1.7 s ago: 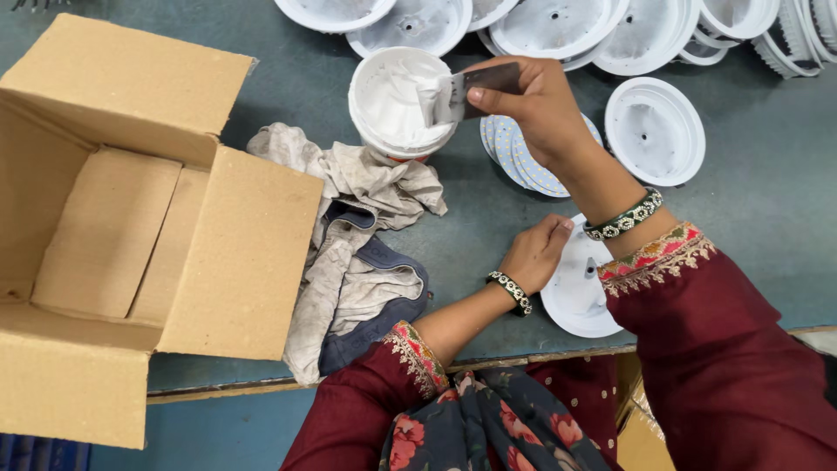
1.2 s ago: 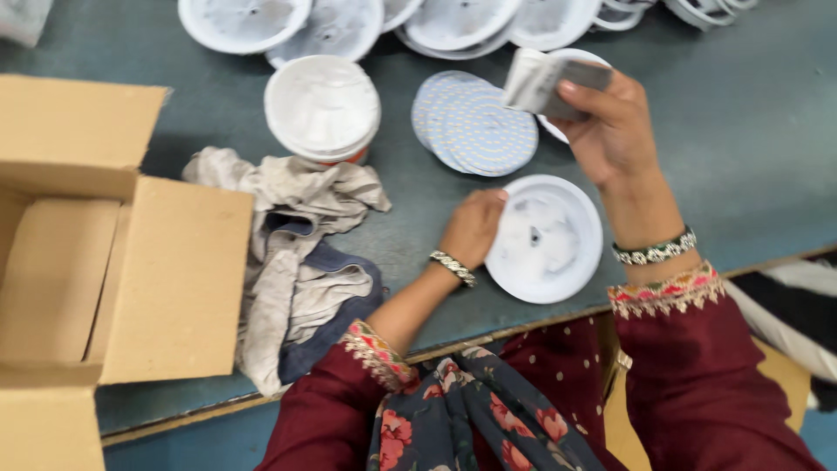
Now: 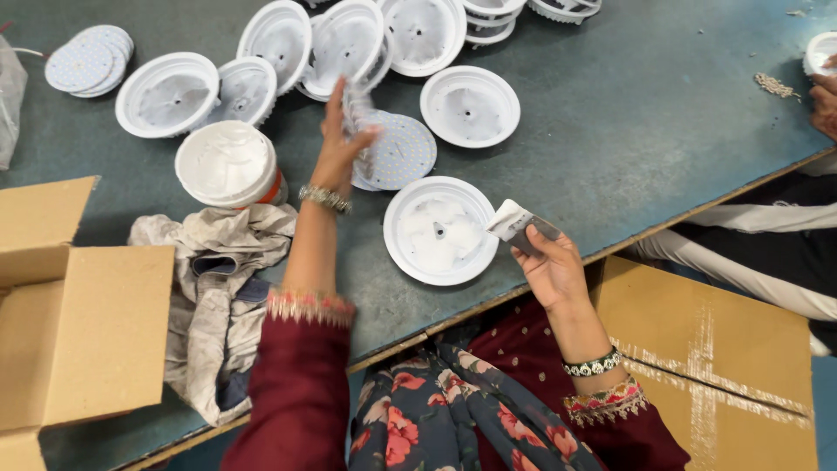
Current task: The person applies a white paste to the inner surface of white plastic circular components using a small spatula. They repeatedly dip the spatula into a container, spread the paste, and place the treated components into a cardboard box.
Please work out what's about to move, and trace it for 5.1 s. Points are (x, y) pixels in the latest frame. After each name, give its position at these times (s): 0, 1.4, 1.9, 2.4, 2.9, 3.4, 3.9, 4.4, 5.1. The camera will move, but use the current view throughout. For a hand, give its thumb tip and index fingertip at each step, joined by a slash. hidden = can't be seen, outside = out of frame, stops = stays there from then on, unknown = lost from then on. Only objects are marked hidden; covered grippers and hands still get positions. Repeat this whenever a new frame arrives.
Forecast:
small metal spatula: (523, 228) (379, 198) (361, 212) (368, 231) (378, 246) (394, 245) (418, 209) (353, 214) (424, 201)
round LED board: (358, 126) (383, 215) (387, 211) (383, 212) (379, 212) (371, 217) (355, 215) (374, 215) (370, 217)
left hand: (382, 131)/(348, 83) (351, 230)/(399, 173) (350, 226)/(399, 181) (328, 216)/(399, 177) (325, 209)/(397, 178) (313, 210)/(386, 176) (300, 213)/(349, 168) (329, 210)/(374, 171) (338, 231)/(371, 168)
right hand: (533, 226)/(529, 218) (395, 217)/(384, 199) (380, 232)/(365, 214) (395, 249)/(369, 238) (398, 269)/(379, 253) (416, 254)/(399, 251) (444, 215)/(426, 207) (383, 220)/(358, 216) (433, 207)/(428, 191)

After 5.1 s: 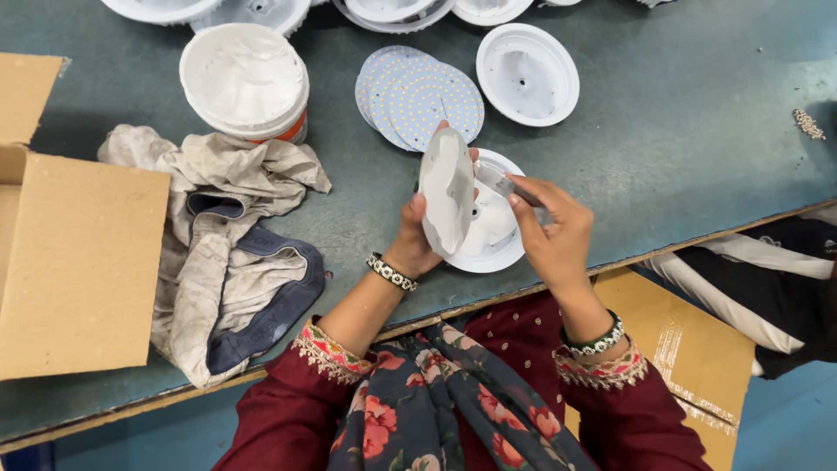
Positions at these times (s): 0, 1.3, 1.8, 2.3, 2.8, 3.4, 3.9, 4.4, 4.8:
small metal spatula: (505, 186) (439, 189) (453, 259) (485, 186) (477, 224) (468, 208) (473, 235) (476, 231) (450, 266)
left hand: (416, 201)/(443, 130) (399, 187)/(441, 130) (394, 177)/(435, 127) (422, 208)/(459, 135) (407, 197)/(443, 133) (418, 198)/(431, 137) (416, 195)/(411, 132) (418, 196)/(438, 132) (413, 192)/(429, 130)
right hand: (513, 196)/(513, 176) (473, 207)/(454, 189) (483, 279)/(464, 267) (504, 206)/(498, 191) (501, 240)/(489, 226) (485, 217)/(480, 202) (478, 239)/(471, 224) (493, 240)/(485, 223) (481, 279)/(470, 266)

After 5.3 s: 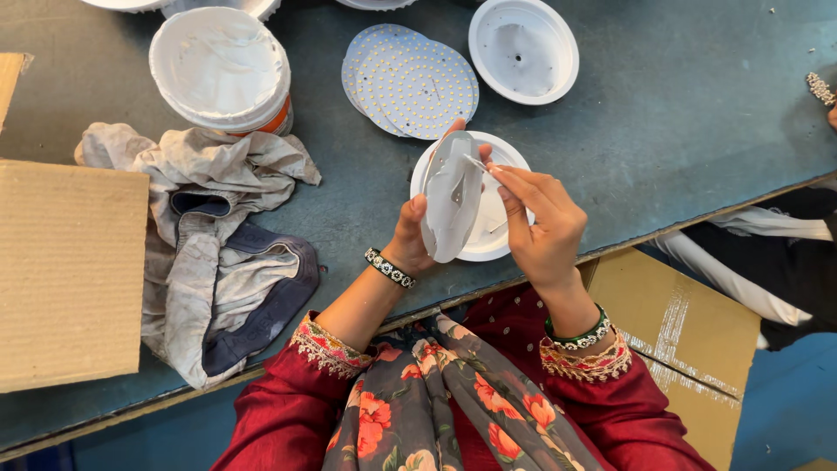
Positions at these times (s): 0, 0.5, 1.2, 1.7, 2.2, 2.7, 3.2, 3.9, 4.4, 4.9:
small metal spatula: (481, 166) (461, 228) (441, 207) (478, 179) (453, 242) (524, 178) (457, 189) (506, 189) (523, 184) (499, 184)
round LED board: (451, 196) (440, 193) (442, 194) (447, 200) (441, 196) (466, 205) (453, 198) (455, 201) (474, 203) (467, 202)
left hand: (423, 199)/(459, 124) (410, 195)/(443, 123) (406, 194)/(445, 124) (407, 198)/(460, 126) (416, 205)/(442, 123) (440, 227)/(475, 138) (427, 211)/(454, 130) (437, 232)/(455, 126) (477, 276)/(474, 141) (467, 251)/(461, 128)
right hand: (502, 184)/(497, 168) (483, 252)/(473, 237) (470, 228)/(457, 212) (502, 196)/(496, 182) (479, 264)/(470, 247) (532, 186)/(534, 168) (468, 224)/(461, 198) (513, 193)/(515, 177) (523, 177)/(518, 164) (500, 185)/(500, 164)

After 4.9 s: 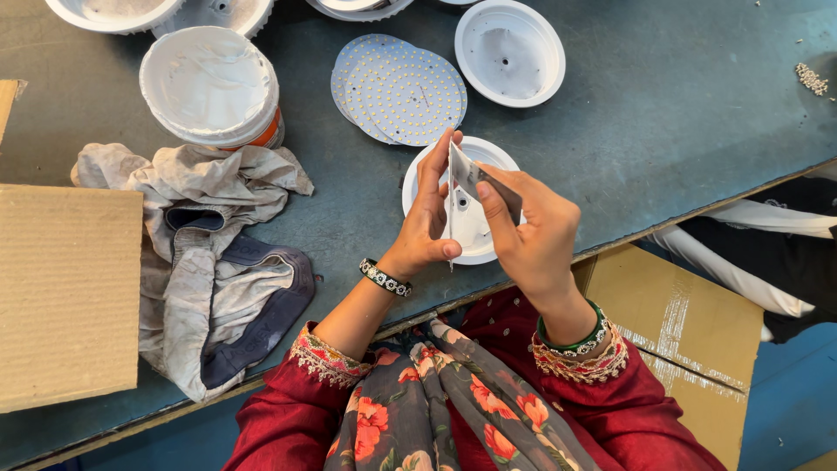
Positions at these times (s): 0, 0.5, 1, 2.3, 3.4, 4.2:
small metal spatula: (481, 183) (444, 182) (429, 184) (405, 218) (464, 192) (456, 237)
round LED board: (452, 203) (442, 203) (435, 199) (422, 183) (413, 190) (406, 188)
left hand: (454, 251)/(445, 130) (422, 241)/(444, 134) (400, 216)/(444, 139) (351, 177)/(433, 139) (344, 172)/(429, 125) (353, 181)/(407, 125)
right hand: (482, 184)/(481, 164) (458, 212)/(456, 191) (453, 212)/(447, 194) (444, 235)/(415, 229) (479, 215)/(476, 199) (475, 257)/(465, 242)

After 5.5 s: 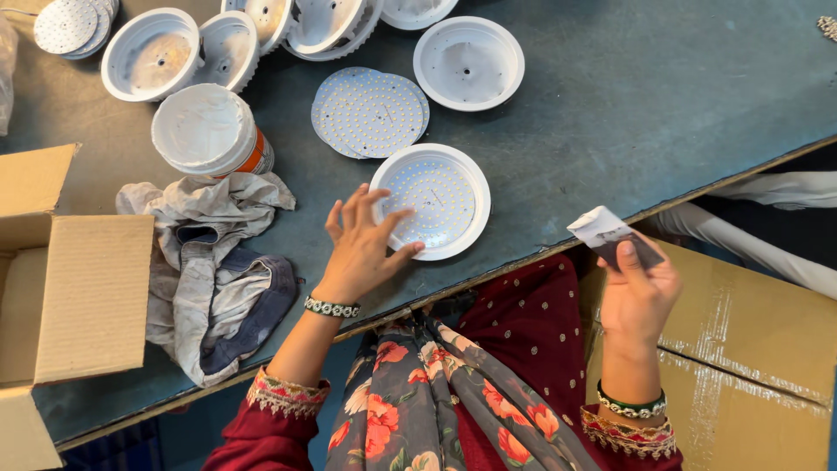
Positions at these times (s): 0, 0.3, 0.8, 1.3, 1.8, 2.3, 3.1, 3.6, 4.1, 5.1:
small metal spatula: (613, 239) (647, 238) (679, 257) (561, 230) (490, 216) (465, 210) (421, 214) (453, 185) (294, 122) hidden
white round plastic housing: (430, 201) (453, 195) (685, 26) stops
round LED board: (430, 203) (453, 199) (682, 30) stops
white round plastic housing: (468, 64) (468, 64) (454, 54) (453, 184) (439, 229) (446, 230) (442, 229) (435, 218) (459, 222) (443, 218)
left hand: (419, 250)/(408, 215) (431, 208)/(384, 182) (508, 112)/(505, 67) (449, 241)/(471, 227) (404, 201)/(404, 190) (401, 196)/(410, 180) (397, 196)/(409, 186) (391, 191)/(399, 181) (409, 195)/(414, 181) (409, 190)/(420, 174)
right hand: (625, 243)/(626, 227) (665, 245)/(669, 237) (696, 266)/(699, 259) (578, 234)/(573, 224) (503, 213)/(497, 208) (483, 223)/(474, 209) (438, 232)/(424, 223) (467, 194)/(457, 179) (336, 138)/(296, 117) (217, 139)/(223, 137)

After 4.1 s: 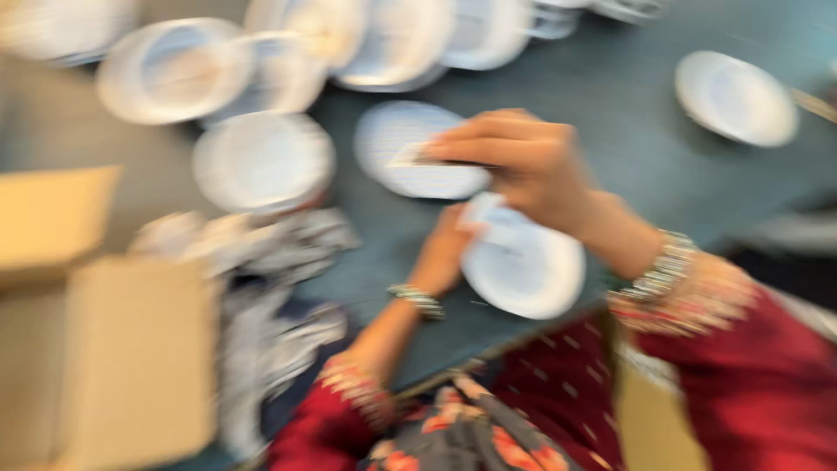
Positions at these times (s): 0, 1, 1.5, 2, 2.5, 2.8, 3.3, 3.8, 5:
small metal spatula: (429, 157) hidden hidden (281, 97) (518, 171) (537, 227) (517, 200) (515, 222) (530, 251)
white round plastic housing: (522, 256) (496, 256) (498, 259) (517, 255) (518, 243) (516, 243) (511, 236) (507, 235) (503, 237)
left hand: (475, 227)/(473, 210) (485, 224)/(482, 204) (487, 225)/(484, 207) (500, 223)/(494, 205) (478, 213)/(480, 199) (476, 218)/(478, 200) (473, 216)/(475, 196) (469, 217)/(471, 197) (467, 219)/(466, 200)
right hand: (471, 178)/(440, 153) (277, 159)/(286, 157) (279, 158)/(282, 159) (300, 88)/(279, 79) (552, 172)/(545, 160) (554, 236)/(546, 225) (537, 208)/(528, 196) (537, 232)/(522, 220) (558, 267)/(538, 254)

